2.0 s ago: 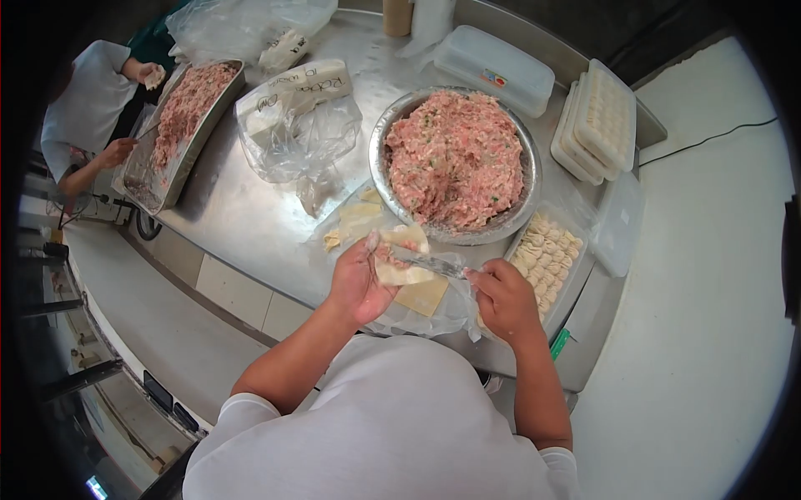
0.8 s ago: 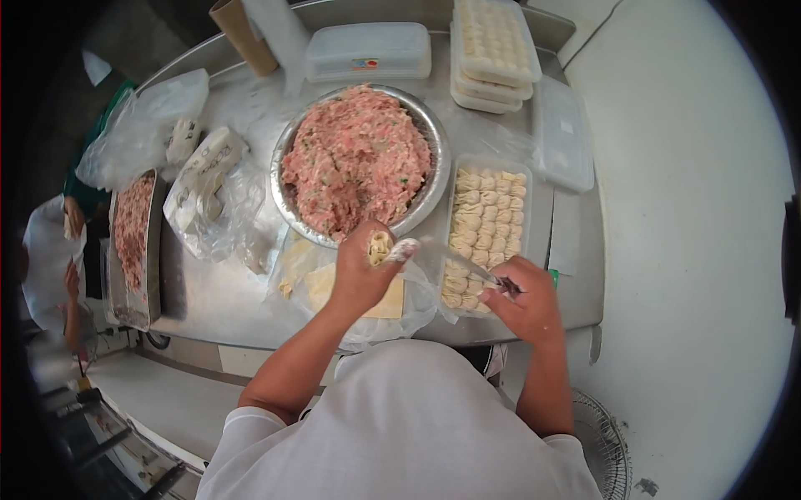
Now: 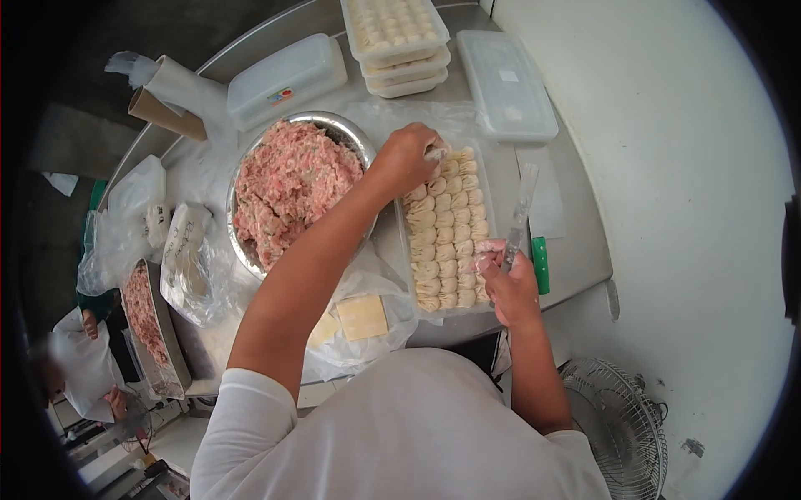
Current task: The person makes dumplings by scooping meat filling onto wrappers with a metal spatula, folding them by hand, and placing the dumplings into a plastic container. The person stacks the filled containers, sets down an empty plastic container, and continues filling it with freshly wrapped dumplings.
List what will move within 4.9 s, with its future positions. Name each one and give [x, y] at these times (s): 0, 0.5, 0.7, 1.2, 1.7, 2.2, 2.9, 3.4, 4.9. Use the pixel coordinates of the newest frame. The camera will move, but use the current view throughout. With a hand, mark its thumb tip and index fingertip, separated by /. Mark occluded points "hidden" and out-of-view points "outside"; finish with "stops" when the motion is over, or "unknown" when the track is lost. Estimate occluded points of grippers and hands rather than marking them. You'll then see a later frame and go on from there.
metal spatula: [518, 222] [518, 233] [484, 220] [343, 219] [336, 236] [318, 304] [310, 310] [421, 275] [483, 216]
dumpling wrapper with meat filling: [362, 316] [362, 316] [362, 316] [358, 311] [339, 318] [310, 316] [283, 314] [331, 275] hidden
left hand: [434, 156]/[438, 141] [444, 159]/[443, 146] [431, 174]/[435, 161] [375, 334]/[374, 317] [336, 316]/[337, 315] [277, 313]/[293, 295] [269, 321]/[268, 290] [352, 274]/[345, 272] [417, 175]/[428, 159]
right hand: [477, 258]/[479, 244] [488, 269]/[492, 259] [481, 257]/[482, 245] [363, 231]/[364, 227] [360, 215]/[361, 214] [362, 287]/[343, 286] [363, 313]/[342, 306] [439, 297]/[437, 281] [479, 256]/[480, 240]

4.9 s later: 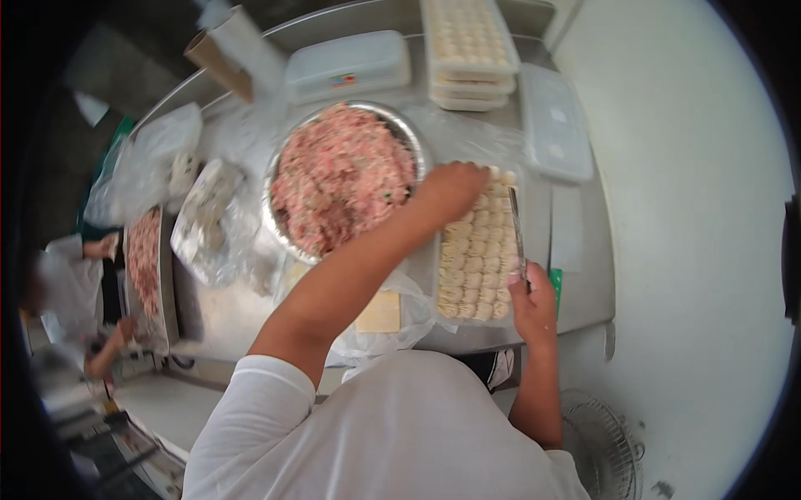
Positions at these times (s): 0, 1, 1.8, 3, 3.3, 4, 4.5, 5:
metal spatula: [519, 237] [376, 225] [359, 283] [366, 239] [379, 264] [373, 294] [376, 308] [496, 277]
dumpling wrapper with meat filling: [378, 312] [373, 306] [320, 295] [326, 296] [331, 293] [314, 294] [326, 307] [395, 274]
left hand: [466, 187]/[478, 175] [378, 331]/[382, 317] [288, 278]/[308, 267] [300, 289]/[311, 278] [301, 283]/[316, 271] [277, 287]/[301, 270] [356, 310]/[339, 285] [427, 266]/[430, 263]
right hand: [509, 273]/[512, 259] [399, 216]/[393, 216] [403, 282]/[380, 280] [398, 234]/[397, 234] [416, 262]/[397, 259] [420, 313]/[401, 303] [433, 332]/[414, 324] [450, 318]/[454, 311]

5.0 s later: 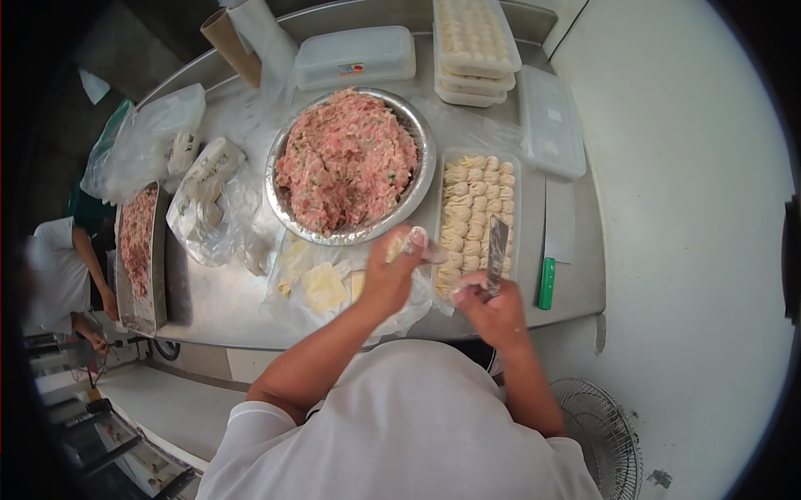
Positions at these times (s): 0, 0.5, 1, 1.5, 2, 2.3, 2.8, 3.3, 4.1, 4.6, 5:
metal spatula: [496, 256] [527, 214] [554, 219] [547, 247] [487, 181] [469, 179] [441, 175] stops
dumpling wrapper with meat filling: [399, 247] [477, 240] [460, 169] hidden hidden hidden hidden hidden hidden hidden hidden
plastic container of dumplings: [476, 225] [476, 225] [476, 225] [476, 225] [476, 225] [476, 225] [477, 228] [511, 252] [478, 21] stops
left hand: [431, 239]/[433, 238] [488, 232]/[496, 211] [454, 172]/[467, 160] [451, 158]/[461, 150] [458, 192]/[466, 179] [412, 297]/[421, 274] [440, 272]/[432, 249] [462, 312]/[459, 282] [459, 25]/[455, 24] [444, 23]/[438, 25] [444, 26]/[440, 27]
right hand: [453, 293]/[456, 287] [482, 243]/[477, 230] [516, 242]/[518, 231] [520, 266]/[523, 260] [523, 218]/[523, 198] [412, 176]/[409, 176] [518, 254]/[524, 246] [543, 300]/[544, 309] [524, 32]/[525, 43] [568, 101]/[577, 100] [586, 149]/[589, 148]

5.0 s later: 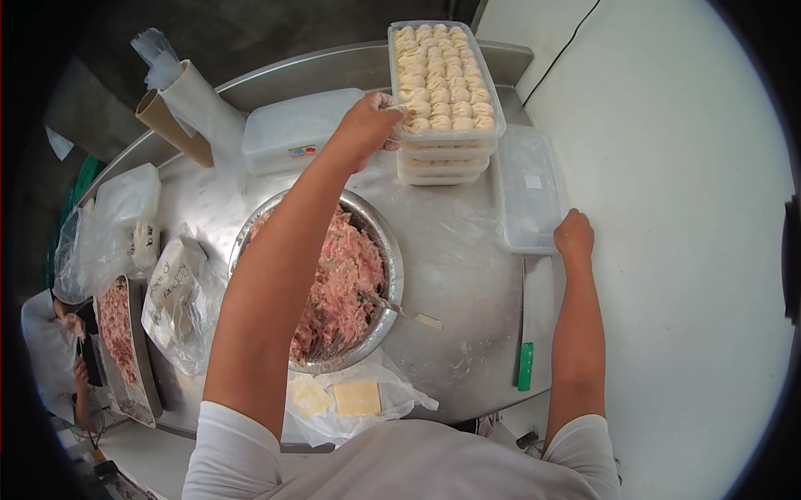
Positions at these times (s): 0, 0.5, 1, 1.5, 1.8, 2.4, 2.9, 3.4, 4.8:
clear plastic lid: [531, 189] [528, 189] [528, 191] [528, 191] [531, 190] [532, 191] [535, 186] [573, 191] [568, 234]
left hand: [406, 105]/[400, 102] [508, 211]/[507, 189] [506, 213]/[489, 200] [505, 216]/[493, 211] [508, 217]/[497, 213] [511, 213]/[495, 204] [520, 211]/[500, 196] [538, 235]/[524, 213] [545, 166]/[559, 151]
right hand: [568, 221]/[570, 218] [561, 228]/[564, 217] [552, 223]/[561, 225] [550, 221]/[555, 223] [555, 218]/[560, 219] [557, 220]/[564, 223] [554, 208]/[561, 224] [584, 220]/[582, 233] [586, 252]/[584, 268]

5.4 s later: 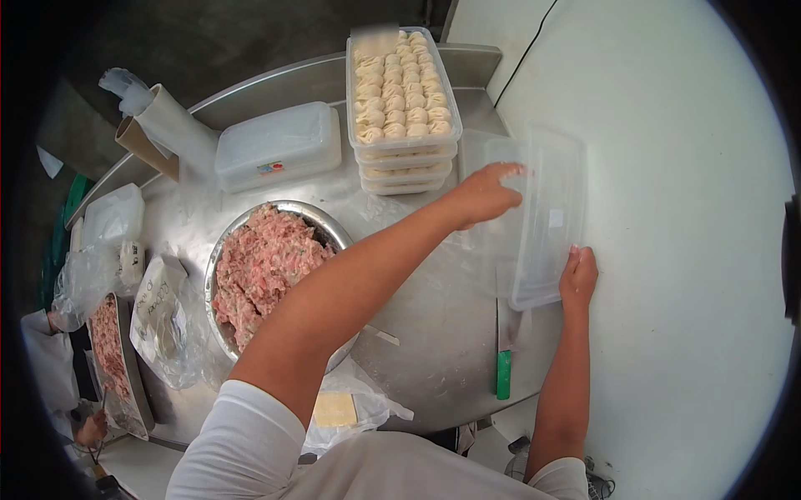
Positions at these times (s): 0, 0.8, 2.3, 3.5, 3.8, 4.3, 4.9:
clear plastic lid: [549, 217] [547, 214] [399, 79] stops
left hand: [516, 194]/[526, 169] [497, 428]/[501, 408] [256, 195]/[257, 180] [330, 421]/[334, 405] [320, 424]/[323, 408] [303, 414]/[296, 392] [270, 431]/[260, 403]
right hand: [573, 242]/[576, 259] [575, 252]/[574, 268] [448, 83]/[456, 84] outside outside outside outside

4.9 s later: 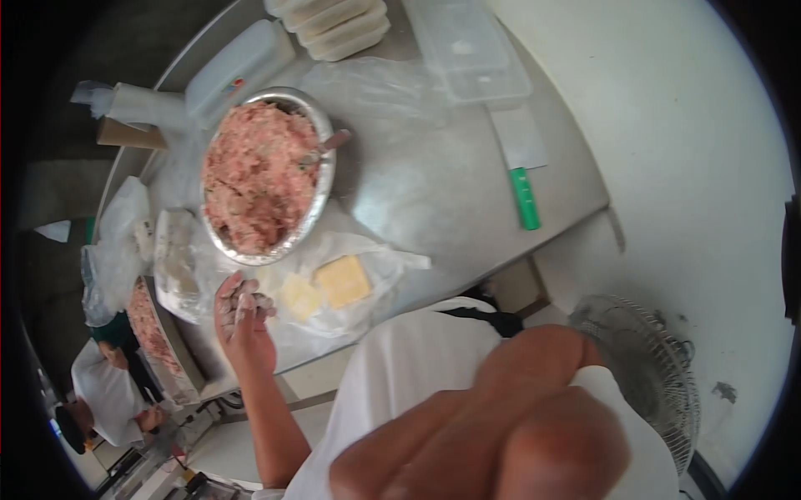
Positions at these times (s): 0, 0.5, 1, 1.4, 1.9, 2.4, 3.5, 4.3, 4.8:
empty clear plastic container: [239, 70] [239, 70] [239, 70] [235, 72] [246, 73] [245, 78] [246, 84] [238, 77] [190, 64]
left hand: [244, 294]/[237, 271] [208, 243]/[208, 223] [181, 99]/[186, 98] [173, 101]/[176, 102] [182, 103]/[191, 108] [186, 97]/[193, 108] [178, 107]/[195, 124] [165, 102]/[177, 114] [118, 125]/[127, 121]
right hand: outside outside/[358, 472] [481, 243]/[487, 240] [260, 61]/[278, 56] [255, 39]/[280, 36] [256, 36]/[281, 37] [254, 43]/[283, 42] [256, 23]/[282, 36] [219, 18]/[240, 13]

